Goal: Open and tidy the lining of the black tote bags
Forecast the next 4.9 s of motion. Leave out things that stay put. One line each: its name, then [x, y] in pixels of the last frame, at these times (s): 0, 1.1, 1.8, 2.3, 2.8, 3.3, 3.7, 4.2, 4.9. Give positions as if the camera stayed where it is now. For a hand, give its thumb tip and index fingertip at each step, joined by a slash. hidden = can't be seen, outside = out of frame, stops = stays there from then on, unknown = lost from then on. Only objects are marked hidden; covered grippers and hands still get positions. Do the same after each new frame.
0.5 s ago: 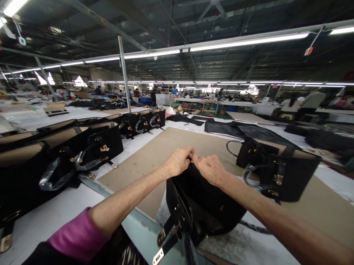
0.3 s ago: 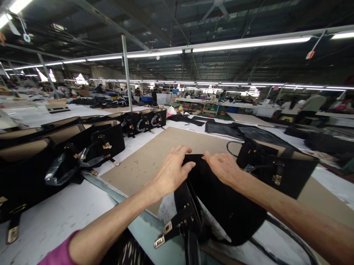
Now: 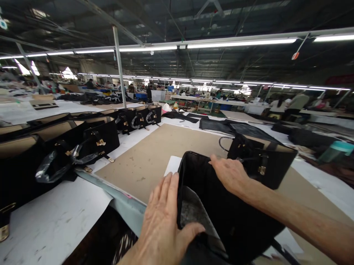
black tote bag: [224, 213] [200, 218] [196, 214] [201, 218] [200, 217] [202, 216] [204, 216] stops
left hand: [190, 216]/[174, 173] [166, 193]/[168, 185] [164, 186]/[168, 181] [165, 185]/[169, 187] [166, 182]/[171, 189] [167, 182]/[171, 191] [171, 182]/[172, 182] [185, 176]/[186, 175] [189, 176]/[186, 179]
right hand: [212, 164]/[214, 163] [197, 182]/[191, 171] [180, 176]/[183, 181] [184, 172]/[185, 176] [184, 169]/[181, 169] [184, 169]/[181, 169] [184, 168]/[186, 174] [196, 171]/[195, 167] [200, 167]/[204, 172]

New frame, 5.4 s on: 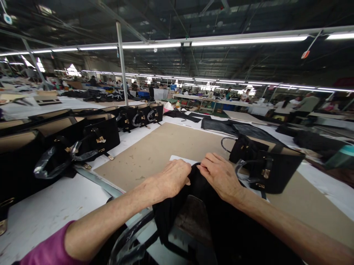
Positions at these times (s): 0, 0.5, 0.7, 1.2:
black tote bag: [207, 219] [213, 220] [213, 220] [214, 218]
left hand: [190, 183]/[185, 181] [197, 168]/[194, 171] [197, 169]/[196, 169] [202, 168]/[200, 170]
right hand: [201, 166]/[204, 171] [213, 177]/[216, 168] [226, 182]/[227, 178] [220, 172]/[218, 172]

